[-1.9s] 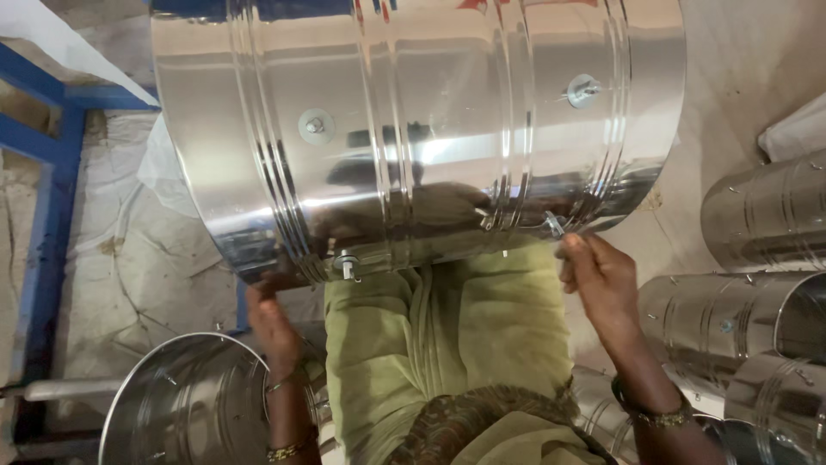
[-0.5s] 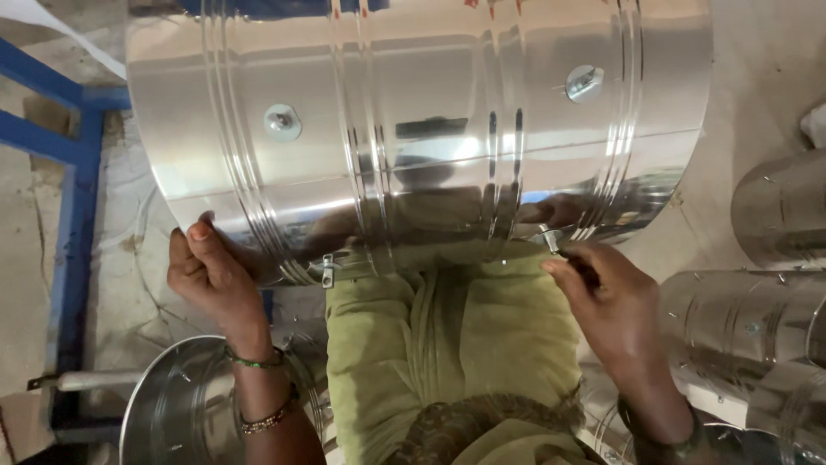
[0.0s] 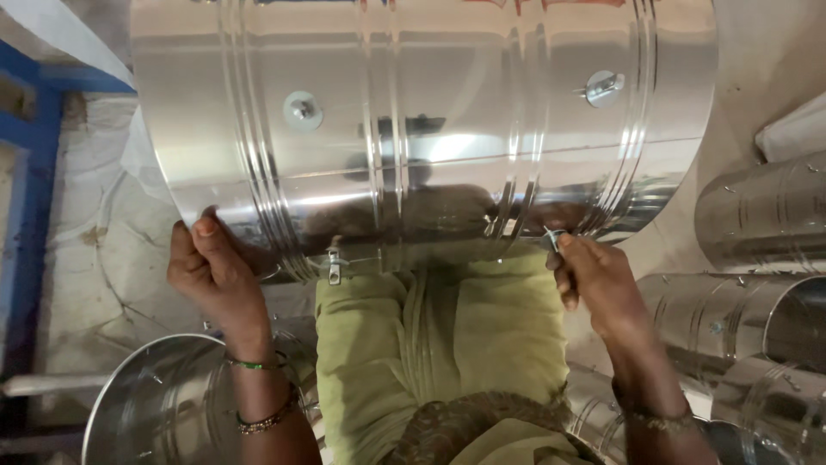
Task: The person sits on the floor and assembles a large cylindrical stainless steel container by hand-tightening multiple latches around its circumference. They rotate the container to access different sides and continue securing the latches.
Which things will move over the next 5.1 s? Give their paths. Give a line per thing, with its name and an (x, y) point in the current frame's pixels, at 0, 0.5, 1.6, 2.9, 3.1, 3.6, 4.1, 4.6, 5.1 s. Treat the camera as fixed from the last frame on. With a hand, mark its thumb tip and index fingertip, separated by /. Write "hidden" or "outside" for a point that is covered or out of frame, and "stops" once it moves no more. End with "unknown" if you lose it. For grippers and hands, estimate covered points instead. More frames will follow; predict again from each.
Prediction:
large ribbed stainless steel cylinder: (423, 129) (422, 130) (414, 121) (416, 103) stops
small metal latch with washer: (554, 240) (551, 234) (583, 50) stops
small metal latch with washer: (499, 260) (499, 260) (499, 260) (499, 260) (537, 212) (541, 214) (544, 209) stops
left hand: (199, 221)/(226, 227) (203, 211)/(229, 224) (253, 292)/(266, 295) (199, 207)/(224, 223) (200, 210)/(226, 222) (207, 209)/(231, 215) stops
right hand: (562, 235)/(553, 266) (548, 250)/(573, 262) (576, 258)/(589, 234) (602, 222)/(616, 212) (542, 227)/(557, 228) (557, 208)/(546, 232) (556, 204)/(543, 237) (538, 223)/(565, 227) (539, 224)/(572, 233)

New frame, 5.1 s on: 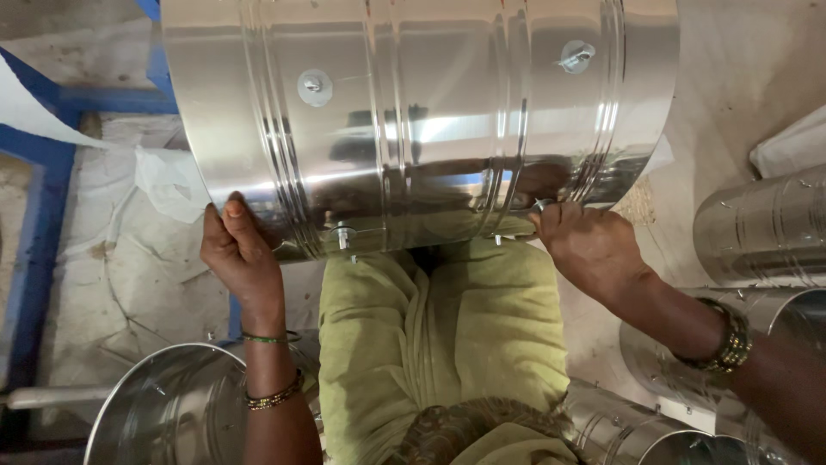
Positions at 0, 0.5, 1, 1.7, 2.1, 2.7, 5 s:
large ribbed stainless steel cylinder: (421, 114) (417, 113) (410, 109) (416, 111) (416, 101) (414, 85) hidden
small metal latch with washer: (498, 240) (498, 240) (498, 240) (498, 240) (498, 240) (539, 161) (558, 97)
left hand: (230, 201)/(251, 211) (227, 210)/(249, 227) (253, 264)/(267, 264) (233, 252)/(248, 249) (252, 206)/(250, 217) (239, 170)/(256, 170) unknown
right hand: (538, 224)/(570, 232) (534, 222)/(538, 233) (623, 237)/(646, 217) (577, 234)/(590, 217) (612, 202)/(653, 180) (534, 168)/(557, 178) (492, 220)/(496, 184)

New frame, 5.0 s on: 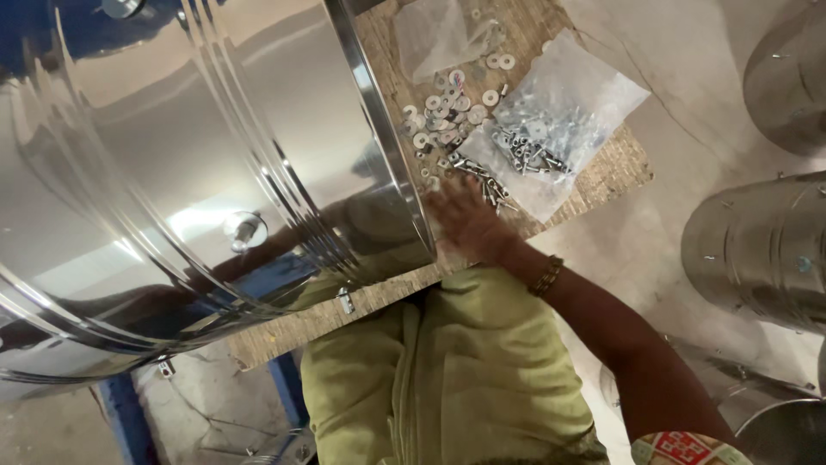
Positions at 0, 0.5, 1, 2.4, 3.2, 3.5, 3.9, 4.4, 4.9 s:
large ribbed stainless steel cylinder: hidden (168, 201) (220, 181) (312, 138) (313, 116) (301, 123) (284, 120) (287, 128) (296, 131)
right hand: (439, 236)/(429, 196) (454, 201)/(445, 169) (433, 211)/(451, 180) (516, 181)/(539, 178) (532, 147)/(549, 144) (501, 156)/(515, 143) (480, 154)/(482, 136) (489, 160)/(500, 140) (496, 166)/(506, 135)

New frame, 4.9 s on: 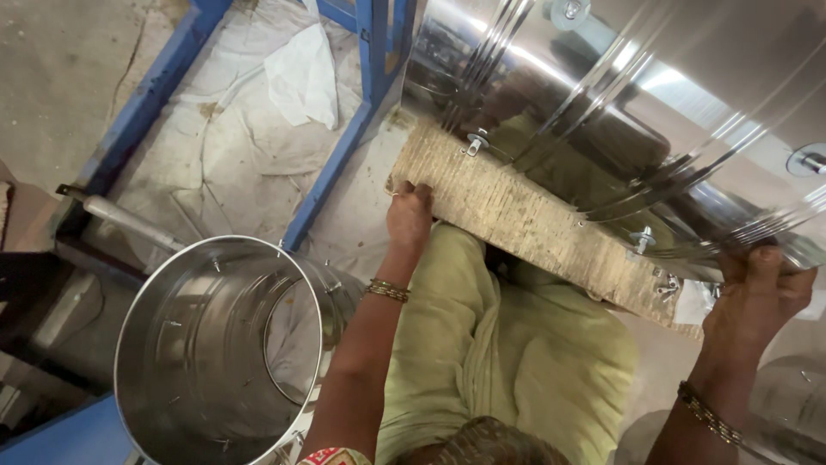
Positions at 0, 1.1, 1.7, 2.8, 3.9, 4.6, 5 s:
large ribbed stainless steel cylinder: (626, 110) (617, 113) (633, 115) (627, 129) (635, 133) (622, 137) (610, 131)
small metal latch with washer: (644, 240) (644, 240) (644, 240) (644, 240) (695, 297) (677, 303) (667, 300)
left hand: (429, 199)/(428, 194) (547, 404)/(535, 395) (519, 369)/(507, 347) (403, 160)/(399, 155) (415, 164)/(411, 160) (403, 170)/(399, 163) (384, 170)/(382, 169)
right hand: (767, 246)/(777, 236) (697, 252)/(702, 255) (685, 266)/(688, 263) (720, 338)/(761, 331) (675, 304)/(694, 311) (667, 304)/(651, 331) (672, 307)/(647, 324)

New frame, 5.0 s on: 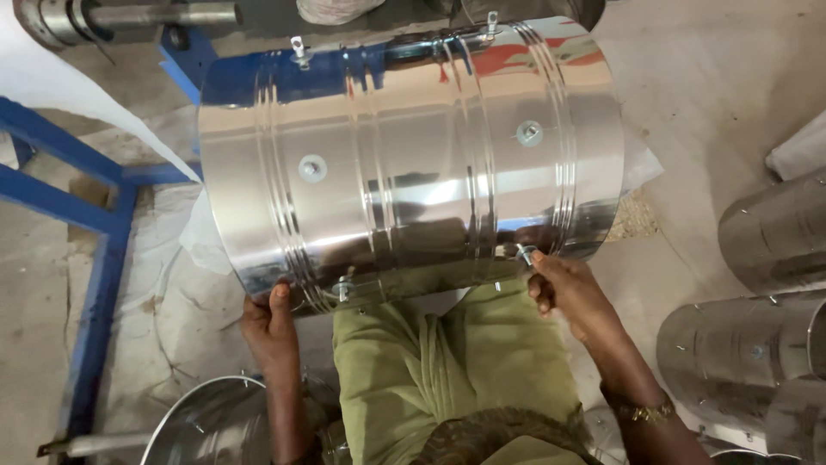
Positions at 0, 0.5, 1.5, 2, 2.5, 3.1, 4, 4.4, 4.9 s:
small metal latch with washer: (525, 254) (522, 247) (535, 250) (545, 256) (504, 19) stops
small metal latch with washer: (497, 285) (497, 285) (497, 285) (497, 285) (497, 285) (497, 285) (535, 250) (531, 251) (543, 163)
left hand: (281, 287)/(282, 286) (280, 288)/(281, 287) (278, 289)/(278, 289) (278, 289)/(279, 290) (295, 305)/(298, 294) (254, 279)/(261, 299) (250, 268)/(261, 268) (250, 275)/(264, 277) (300, 332)/(306, 317)
right hand: (534, 256)/(531, 277) (527, 263)/(546, 271) (525, 257)/(527, 281) (541, 253)/(530, 273) (545, 264)/(561, 242) (582, 234)/(593, 219) (531, 258)/(544, 271) (536, 254)/(533, 272) (561, 248)/(570, 228)

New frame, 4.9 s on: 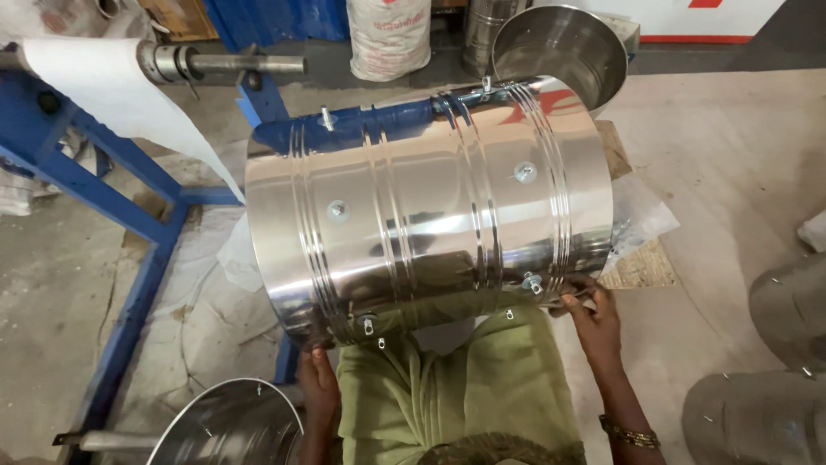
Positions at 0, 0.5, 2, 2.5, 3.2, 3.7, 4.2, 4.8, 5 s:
large ribbed stainless steel cylinder: (429, 213) (432, 211) (428, 199) (432, 200) (430, 192) (425, 220) (428, 208) (421, 214) (429, 204)
small metal latch with washer: hidden hidden (494, 310) (494, 310) (494, 310) (494, 310) (514, 303) (521, 294) (526, 294)
small metal latch with washer: (508, 314) (508, 314) (506, 285) (517, 188) stops
left hand: (316, 348)/(323, 336) (279, 290)/(291, 306) (272, 279)/(294, 298) (280, 291)/(295, 309) (293, 299)/(304, 304) (263, 278)/(275, 272) (261, 280)/(280, 297) (264, 281)/(283, 302) (275, 301)/(289, 321)
right hand: (566, 294)/(576, 277) (586, 270)/(592, 272) (516, 292)/(518, 313) (542, 291)/(537, 308) (569, 276)/(569, 264) (588, 253)/(593, 257) (515, 321)/(526, 304) (520, 304)/(531, 299) (541, 308)/(554, 295)

